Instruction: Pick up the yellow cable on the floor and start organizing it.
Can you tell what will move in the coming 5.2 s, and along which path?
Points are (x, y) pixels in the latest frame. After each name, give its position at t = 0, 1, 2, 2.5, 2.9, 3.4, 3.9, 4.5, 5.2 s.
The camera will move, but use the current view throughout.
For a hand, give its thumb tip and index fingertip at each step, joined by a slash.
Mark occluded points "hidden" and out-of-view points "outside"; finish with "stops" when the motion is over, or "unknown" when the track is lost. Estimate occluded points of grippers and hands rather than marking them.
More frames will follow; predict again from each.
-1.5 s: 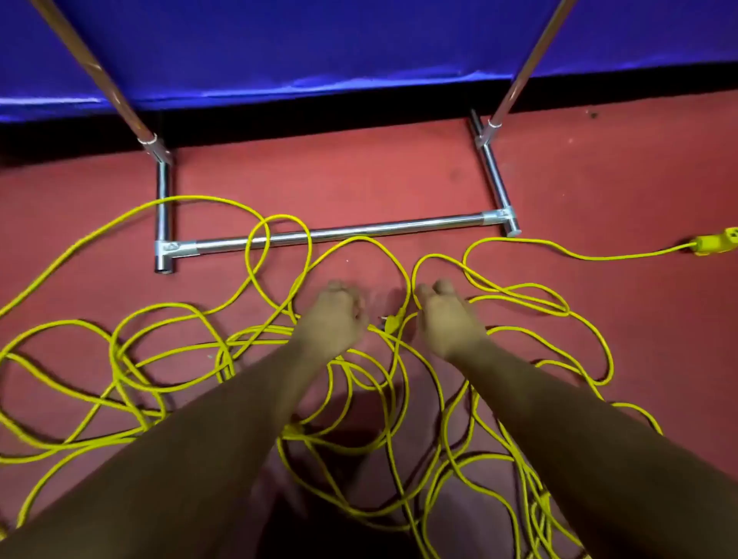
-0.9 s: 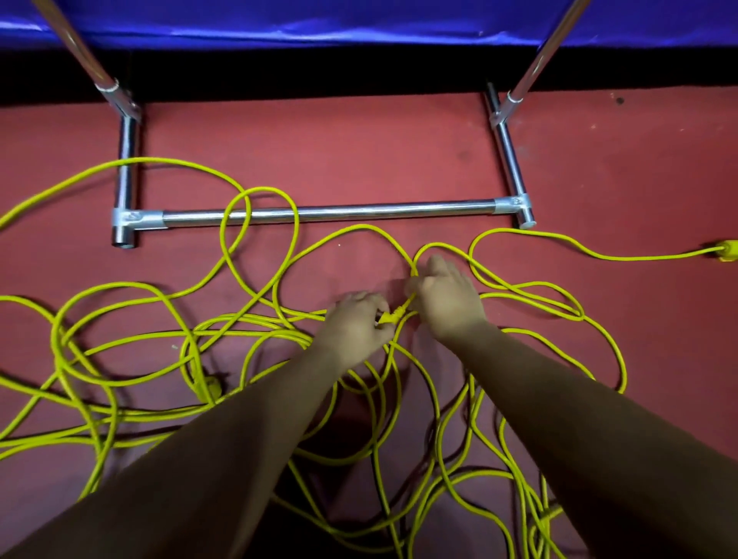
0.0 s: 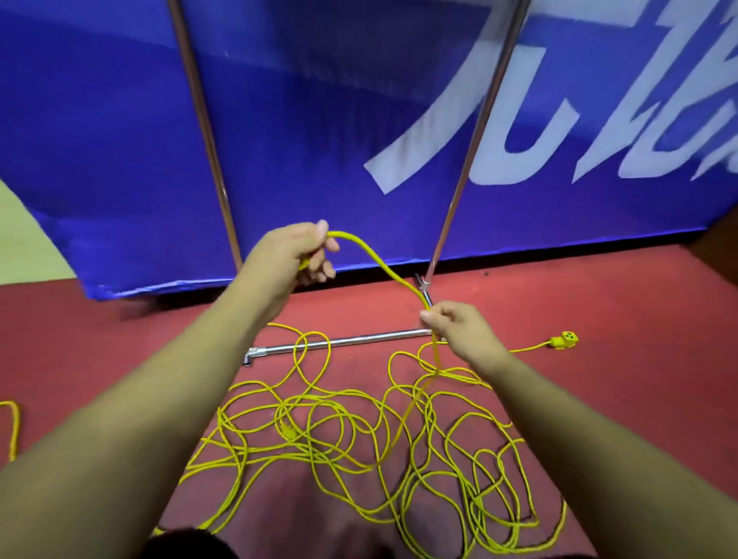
yellow extension cable: (392, 274) (399, 295) (351, 319) (327, 306) (332, 315) (312, 380) (303, 357) (300, 351) (306, 348)
left hand: (322, 224)/(338, 245) (300, 253)/(320, 280) (296, 322)/(296, 347) (246, 311)/(265, 322) (236, 300)/(256, 314) (307, 360)/(313, 386) (284, 354)/(292, 377) (277, 354)/(286, 377) (278, 352)/(283, 374)
right hand: (424, 314)/(426, 328) (447, 357)/(451, 370) (402, 325)/(390, 328) (410, 320)/(411, 333) (403, 368)/(404, 368) (333, 367)/(331, 375) (345, 354)/(343, 359) (351, 347)/(356, 351) (361, 348)/(359, 345)

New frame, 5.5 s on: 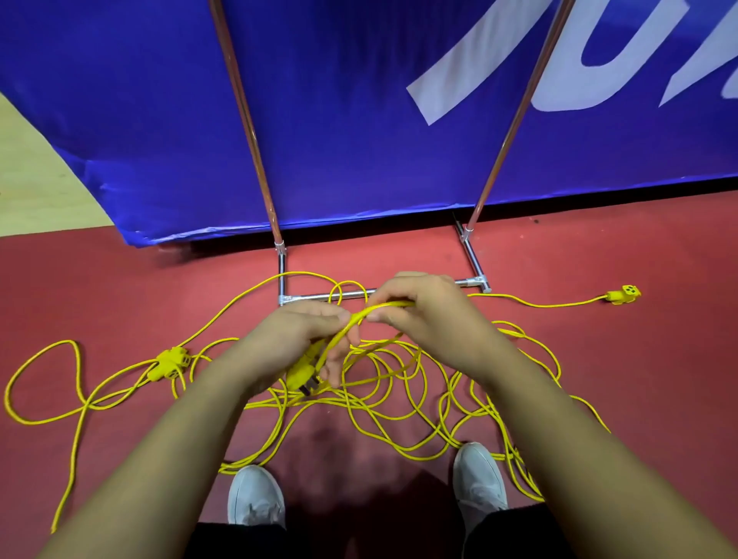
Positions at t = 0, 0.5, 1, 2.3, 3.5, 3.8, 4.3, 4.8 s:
yellow extension cable: (349, 325) (358, 280) (363, 303) (368, 283) (332, 297) (335, 336) (336, 332) (352, 304)
left hand: (352, 319)/(356, 345) (320, 283)/(324, 306) (345, 303)/(348, 331) (345, 281)/(355, 305) (322, 307)/(333, 327) (336, 318)/(346, 343) (319, 298)/(328, 321) (347, 304)/(355, 331)
right hand: (369, 316)/(368, 312) (403, 302)/(404, 316) (381, 296)/(385, 303) (404, 301)/(406, 304) (418, 283)/(408, 281) (388, 315)/(382, 314) (410, 306)/(415, 311) (380, 301)/(386, 294)

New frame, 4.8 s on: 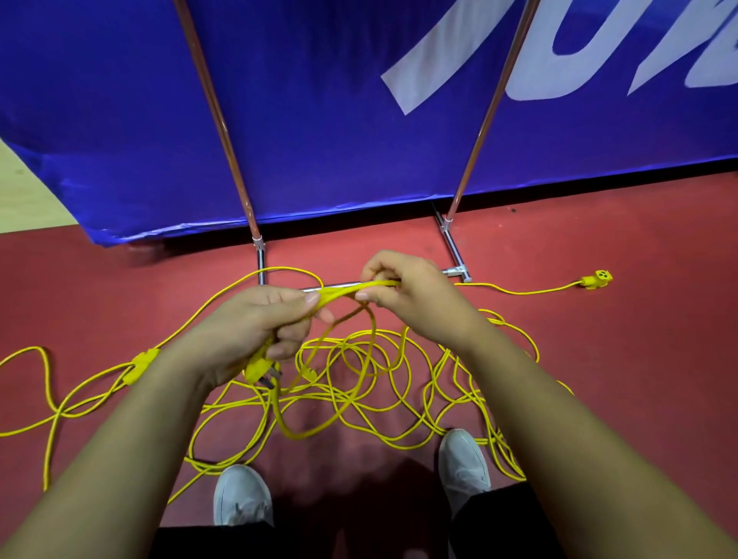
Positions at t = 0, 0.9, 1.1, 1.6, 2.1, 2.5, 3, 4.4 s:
yellow extension cable: (329, 297) (268, 299) (290, 316) (299, 314) (315, 335) (289, 332) (309, 323) (319, 334)
left hand: (322, 298)/(333, 325) (283, 263)/(300, 281) (314, 288)/(320, 305) (288, 280)/(294, 295) (317, 302)/(321, 316) (307, 308)/(316, 321) (284, 280)/(294, 293) (313, 298)/(317, 315)
right hand: (358, 293)/(363, 287) (407, 303)/(414, 311) (366, 356)/(373, 366) (399, 292)/(402, 295) (343, 311)/(352, 315) (379, 291)/(376, 292) (399, 324)/(407, 328) (402, 295)/(407, 296)

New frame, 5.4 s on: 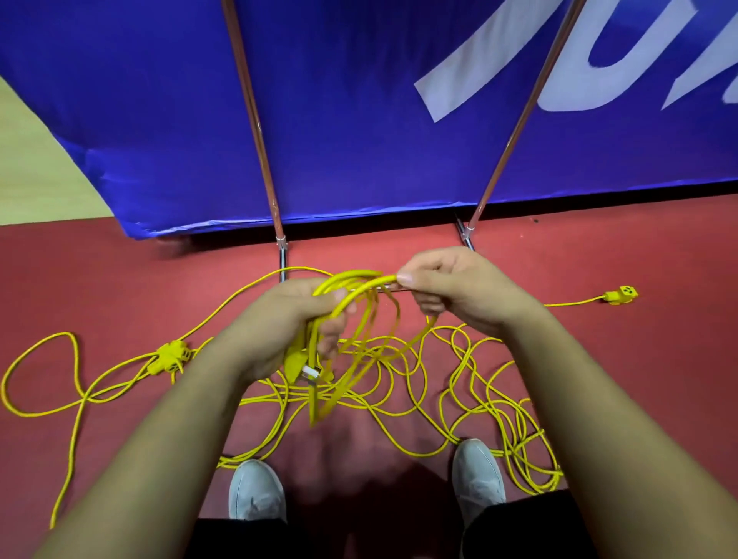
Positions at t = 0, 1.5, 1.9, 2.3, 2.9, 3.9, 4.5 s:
yellow extension cable: (329, 328) (326, 340) (327, 331) (311, 331) (322, 342) (330, 322) (309, 324)
left hand: (350, 295)/(355, 313) (347, 321)/(356, 331) (332, 295)/(333, 307) (333, 308)/(338, 320) (364, 320)/(367, 330) (313, 267)/(315, 280) (343, 295)/(352, 309)
right hand: (397, 281)/(396, 294) (390, 294)/(393, 293) (403, 339)/(419, 338) (406, 305)/(400, 306) (400, 308)/(398, 312) (426, 331)/(442, 337) (379, 363)/(384, 378)

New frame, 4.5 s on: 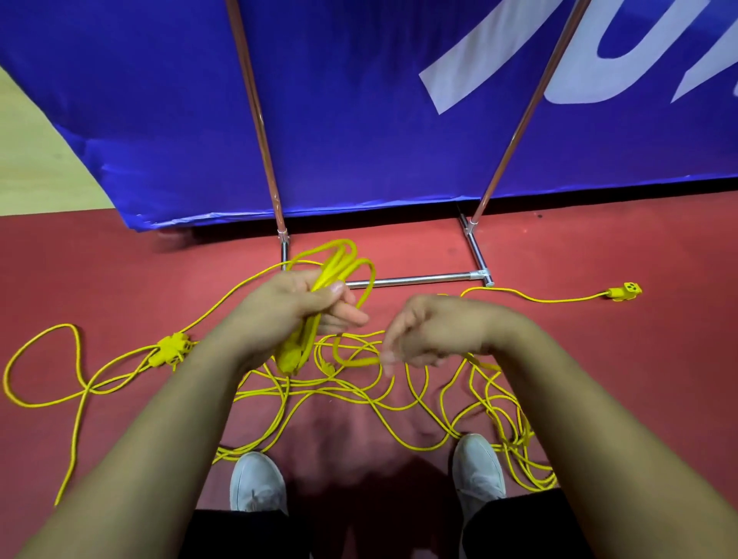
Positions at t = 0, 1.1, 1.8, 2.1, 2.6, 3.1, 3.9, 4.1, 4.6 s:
yellow extension cable: (311, 317) (335, 333) (319, 342) (316, 321) (320, 331) (326, 336) (326, 338) (327, 330) (315, 302)
left hand: (346, 288)/(355, 302) (337, 279)/(339, 292) (352, 307)/(349, 318) (323, 283)/(323, 297) (324, 299)/(339, 314) (349, 302)/(351, 315) (356, 311)/(355, 319) (336, 278)/(344, 292) (305, 250)/(310, 267)
right hand: (382, 357)/(387, 373) (388, 322)/(404, 327) (361, 314)/(366, 314) (417, 313)/(426, 312) (399, 263)/(402, 271) (368, 307)/(375, 308) (373, 300)/(381, 301) (403, 311)/(413, 315) (422, 326)/(433, 323)

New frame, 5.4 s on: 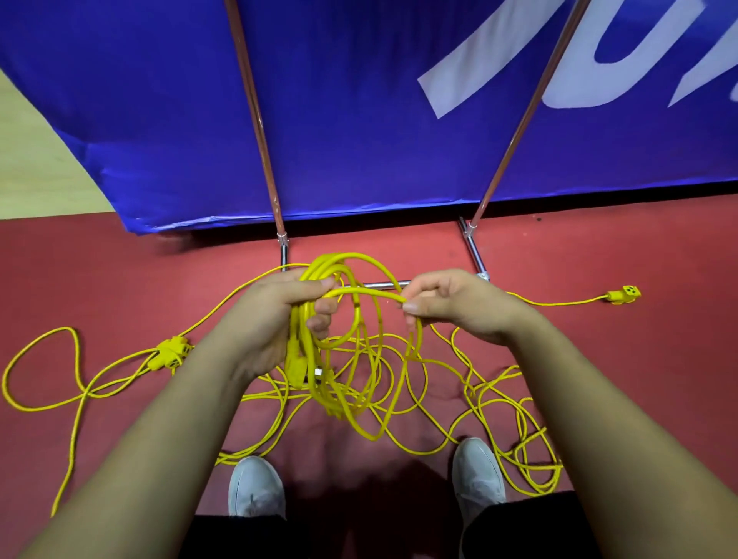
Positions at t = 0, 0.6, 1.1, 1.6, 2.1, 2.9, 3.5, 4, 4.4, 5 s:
yellow extension cable: (329, 334) (318, 343) (298, 343) (319, 325) (306, 346) (313, 345) (302, 324) (300, 306) (284, 299) (341, 331)
left hand: (339, 285)/(334, 290) (350, 312)/(354, 316) (336, 325)/(339, 328) (324, 288)/(319, 287) (343, 326)/(347, 327) (345, 324)/(357, 333) (325, 289)/(321, 299) (279, 248)/(286, 261) (309, 256)/(323, 258) (344, 274)/(353, 286)
right hand: (405, 309)/(402, 307) (352, 319)/(360, 325) (392, 291)/(395, 296) (405, 324)/(417, 332) (349, 326)/(351, 327) (356, 325)/(359, 321) (418, 312)/(422, 317) (425, 341)/(435, 339) (394, 337)/(404, 344) (408, 295)/(406, 298)

